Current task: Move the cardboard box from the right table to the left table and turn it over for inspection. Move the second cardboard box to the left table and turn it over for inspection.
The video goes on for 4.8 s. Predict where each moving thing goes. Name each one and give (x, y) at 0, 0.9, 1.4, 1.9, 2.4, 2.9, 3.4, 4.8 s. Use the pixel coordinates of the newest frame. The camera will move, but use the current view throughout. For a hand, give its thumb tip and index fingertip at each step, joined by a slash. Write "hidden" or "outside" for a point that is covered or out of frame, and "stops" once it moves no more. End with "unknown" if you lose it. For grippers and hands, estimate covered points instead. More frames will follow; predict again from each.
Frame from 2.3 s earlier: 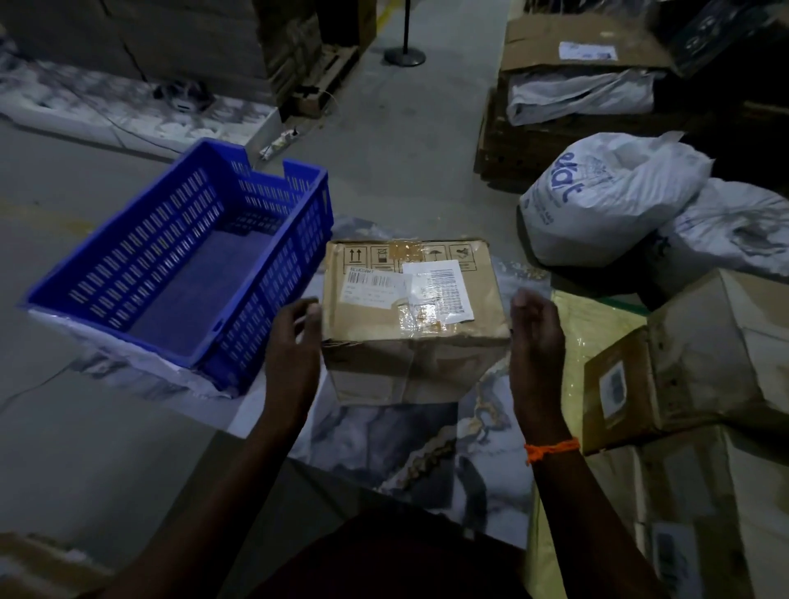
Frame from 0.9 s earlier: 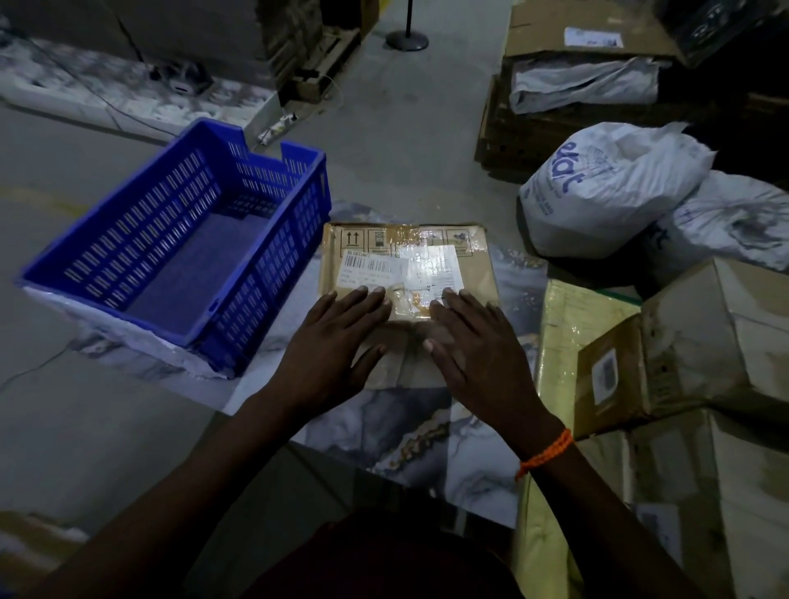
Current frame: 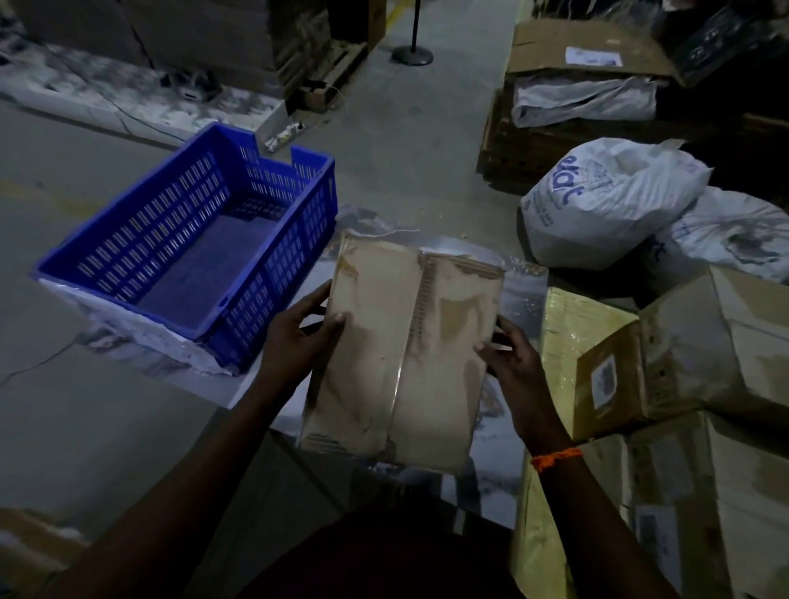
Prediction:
worn pale taped cardboard box: (404, 354) (394, 364) (380, 278) (372, 242) (368, 235) (367, 229) stops
left hand: (344, 315)/(333, 280) (327, 445)/(334, 393) (316, 321)/(321, 290) (314, 264)/(321, 239) (352, 300)/(356, 271) (480, 503)/(490, 480) outside outside
right hand: (474, 340)/(487, 315) (410, 463)/(435, 401) (389, 342)/(405, 295) (382, 293)/(395, 248) (394, 308)/(413, 269) (525, 555)/(549, 522) outside outside

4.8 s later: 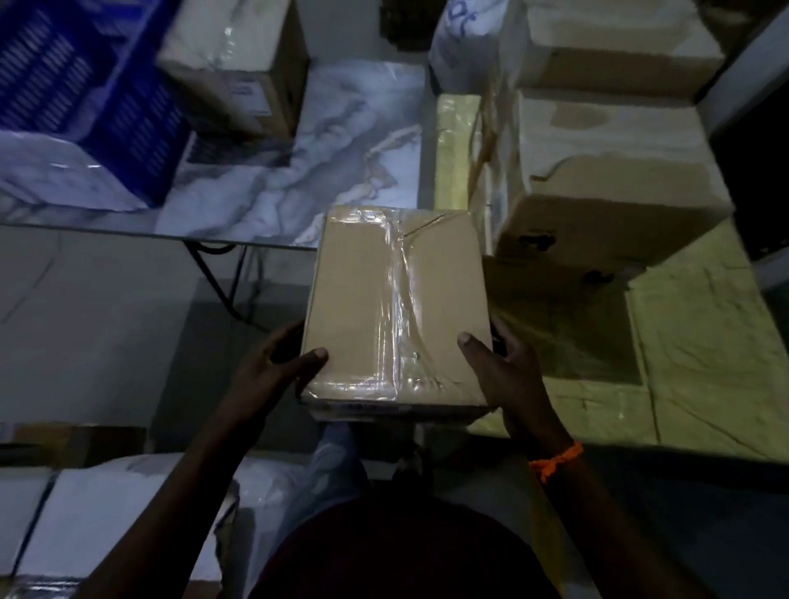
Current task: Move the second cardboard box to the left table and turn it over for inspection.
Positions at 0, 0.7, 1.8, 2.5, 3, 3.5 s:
brown PICO cardboard box: (397, 311) (305, 167) (302, 158) (287, 67) (291, 77) (290, 70)
left hand: (324, 353)/(320, 320) (248, 198)/(238, 172) (256, 94)/(259, 105) (201, 62)/(212, 82) (197, 20)/(211, 32) (183, 3)/(209, 5)
right hand: (463, 336)/(470, 306) (357, 193)/(362, 163) (350, 93)/(345, 95) (366, 70)/(370, 73) (370, 27)/(371, 46) (371, 5)/(365, 19)

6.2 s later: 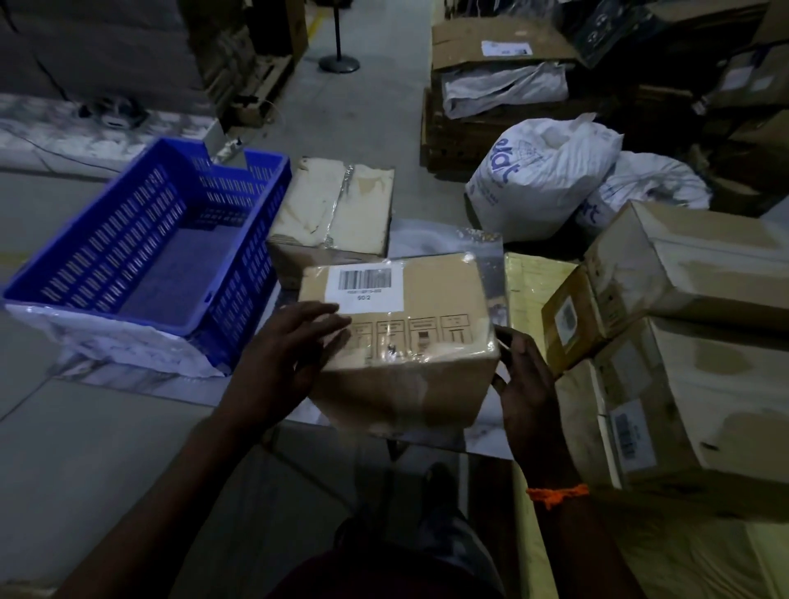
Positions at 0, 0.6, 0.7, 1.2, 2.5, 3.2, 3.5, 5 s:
brown PICO cardboard box: (399, 340) (303, 336) (300, 337) (380, 343) (406, 347) (401, 385) (402, 380) (408, 348)
left hand: (332, 346)/(343, 313) (298, 337)/(272, 283) (279, 328)/(254, 281) (290, 350)/(296, 320) (296, 320)/(303, 328) (307, 379)/(306, 378) (332, 322)/(334, 322) (390, 353)/(392, 324)
right hand: (511, 339)/(501, 317) (387, 336)/(398, 310) (405, 338)/(434, 323) (478, 328)/(476, 330) (522, 309)/(500, 322) (497, 378)/(493, 383) (489, 315)/(472, 329) (398, 338)/(399, 315)

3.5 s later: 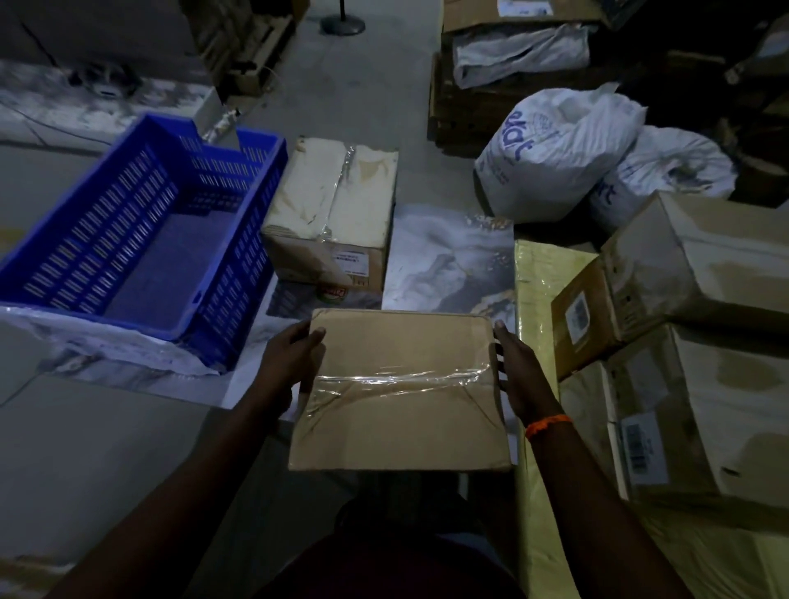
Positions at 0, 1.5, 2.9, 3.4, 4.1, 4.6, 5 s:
brown PICO cardboard box: (402, 389) (409, 358) (410, 366) (415, 364) (401, 381) (402, 375) (402, 374)
left hand: (328, 328)/(330, 326) (389, 364)/(393, 330) (370, 392)/(355, 343) (335, 349)/(325, 311) (313, 419)/(308, 405) (401, 370)/(391, 337) (400, 360)/(393, 337)
right hand: (497, 320)/(478, 332) (399, 349)/(400, 320) (450, 375)/(461, 338) (506, 330)/(502, 324) (490, 413)/(498, 413) (408, 359)/(420, 333) (408, 353)/(411, 328)

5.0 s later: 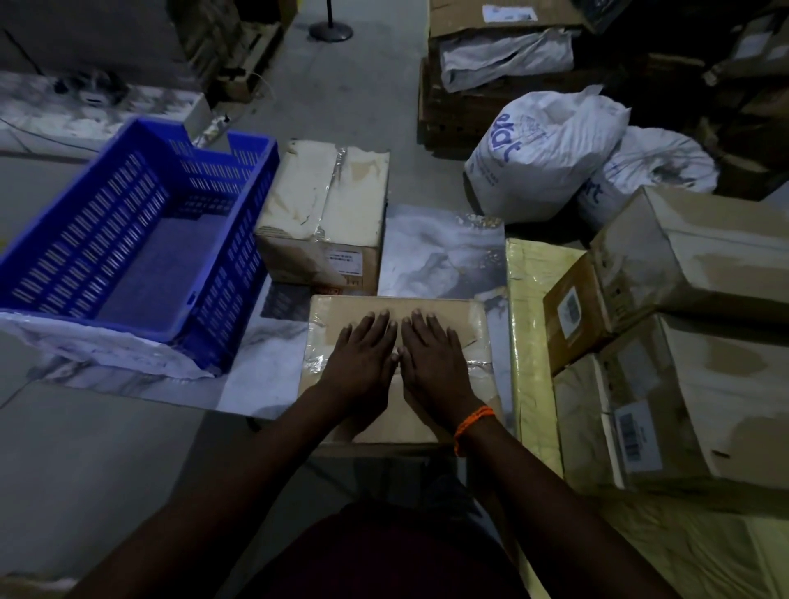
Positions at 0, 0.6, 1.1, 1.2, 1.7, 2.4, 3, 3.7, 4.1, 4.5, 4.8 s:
brown PICO cardboard box: (398, 371) (399, 370) (398, 372) (396, 373) (397, 372) (414, 347) (408, 354) (413, 351) (412, 347) (412, 350) (416, 353)
left hand: (395, 356)/(389, 334) (368, 450)/(368, 406) (361, 421)/(366, 405) (353, 400)/(354, 378) (332, 340)/(316, 323) (292, 356)/(315, 361) (346, 343)/(342, 313) (400, 353)/(391, 316) (395, 405)/(394, 360) (390, 388)/(390, 360) (328, 320)/(327, 295)
right hand: (404, 349)/(406, 325) (431, 437)/(434, 404) (430, 428)/(432, 398) (444, 406)/(452, 378) (475, 338)/(472, 335) (539, 361)/(517, 361) (472, 341)/(490, 317) (414, 341)/(426, 309) (432, 390)/(436, 356) (447, 366)/(448, 342) (506, 309)/(506, 309)

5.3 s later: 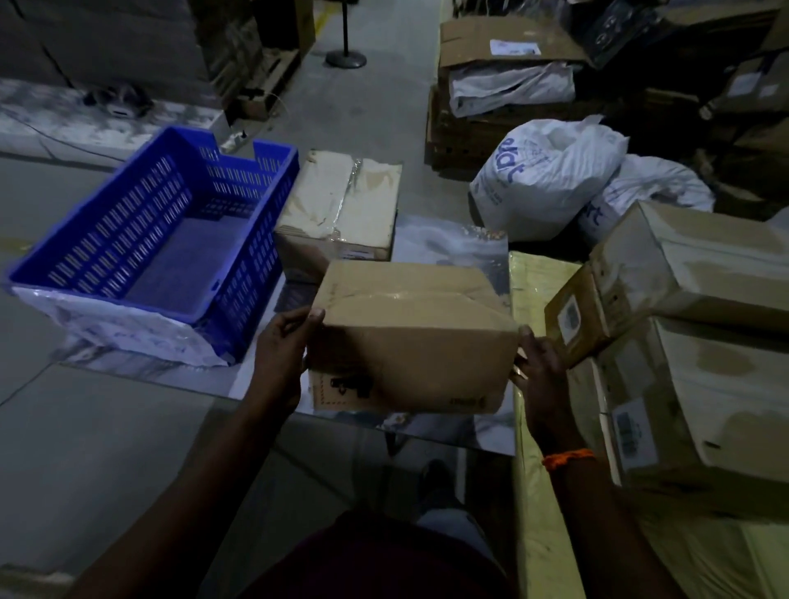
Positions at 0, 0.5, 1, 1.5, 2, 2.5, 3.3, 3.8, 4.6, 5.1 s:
brown PICO cardboard box: (412, 337) (406, 364) (407, 365) (408, 360) (407, 359) (406, 361) (336, 333) (338, 353) (418, 340) (418, 337)
left hand: (319, 313)/(317, 309) (324, 399)/(314, 391) (388, 362)/(381, 323) (407, 351)/(392, 318) (387, 423)/(383, 386) (383, 409)/(368, 368) (370, 379)/(338, 318) (291, 372)/(293, 342) (322, 281)/(326, 283) (410, 325)/(406, 298)
right hand: (520, 327)/(512, 347) (497, 398)/(501, 414) (420, 350)/(433, 322) (410, 338)/(417, 310) (430, 413)/(428, 393) (459, 396)/(486, 362) (389, 318)/(387, 285) (388, 302)/(418, 303) (484, 299)/(484, 289) (441, 315)/(450, 288)

